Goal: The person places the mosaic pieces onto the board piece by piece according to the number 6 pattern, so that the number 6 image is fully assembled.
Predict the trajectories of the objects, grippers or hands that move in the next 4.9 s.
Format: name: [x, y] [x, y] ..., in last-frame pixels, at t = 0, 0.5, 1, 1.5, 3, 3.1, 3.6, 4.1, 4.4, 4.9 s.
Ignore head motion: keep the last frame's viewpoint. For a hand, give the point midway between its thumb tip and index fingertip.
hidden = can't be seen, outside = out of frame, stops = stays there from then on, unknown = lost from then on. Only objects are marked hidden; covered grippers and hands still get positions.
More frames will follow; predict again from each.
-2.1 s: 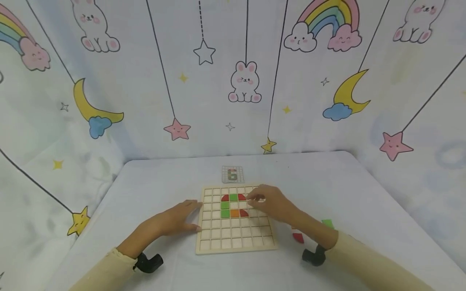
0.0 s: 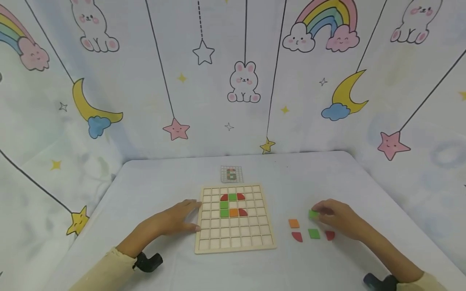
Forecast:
green square tile: [314, 215] [280, 211] [254, 217] [245, 221] stops
orange square tile: [293, 223] [293, 223] [293, 223] [293, 223] [293, 223] [293, 223] [294, 223] [293, 222] [292, 220] [269, 212]
right hand: [316, 217] [283, 214] [255, 219] [247, 223] [289, 215] [291, 217] [296, 225] [296, 224] [294, 223] [270, 214]

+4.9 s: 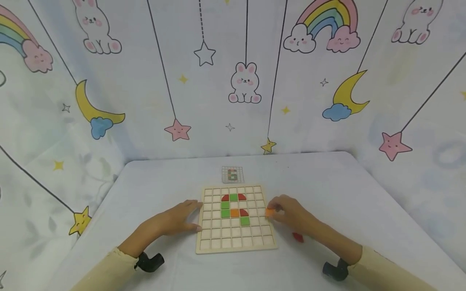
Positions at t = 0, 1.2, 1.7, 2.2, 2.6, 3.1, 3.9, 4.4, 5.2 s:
orange square tile: [270, 213] [225, 221] stops
red quarter-circle tile: [331, 236] [331, 236] [331, 236] [331, 236] [331, 236] [331, 236] [331, 234] [323, 230] [262, 227]
right hand: [271, 215] [226, 224] [225, 225] [233, 222] [270, 211] [319, 217] [331, 238] [322, 233] [260, 230]

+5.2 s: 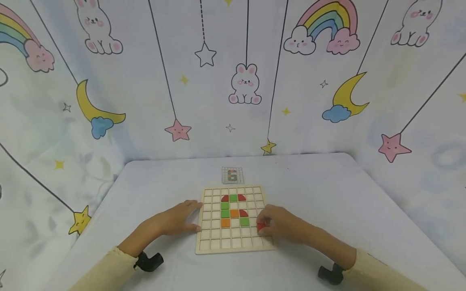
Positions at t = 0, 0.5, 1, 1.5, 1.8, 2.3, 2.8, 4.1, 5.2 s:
red quarter-circle tile: [261, 227] [246, 231] stops
green square tile: [314, 234] [314, 234] [314, 234] [314, 234] [314, 234] [314, 234] [315, 234] [283, 221] [236, 232]
right hand: [259, 230] [244, 236] [243, 236] [244, 235] [250, 228] [293, 219] [317, 238] [284, 223] [238, 235]

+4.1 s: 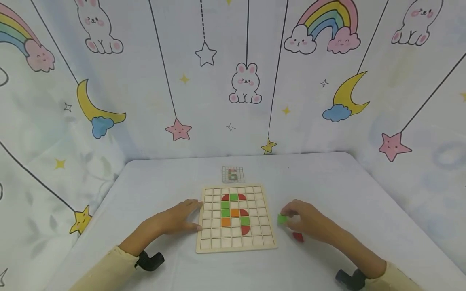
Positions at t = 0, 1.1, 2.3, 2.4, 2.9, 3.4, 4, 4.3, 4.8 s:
green square tile: [283, 220] [237, 231] stops
red quarter-circle tile: [298, 237] [298, 237] [298, 237] [298, 237] [298, 237] [298, 236] [293, 233] [277, 226] [245, 228]
right hand: [285, 222] [239, 235] [255, 219] [265, 219] [300, 235] [301, 241] [294, 237] [279, 230] [246, 233]

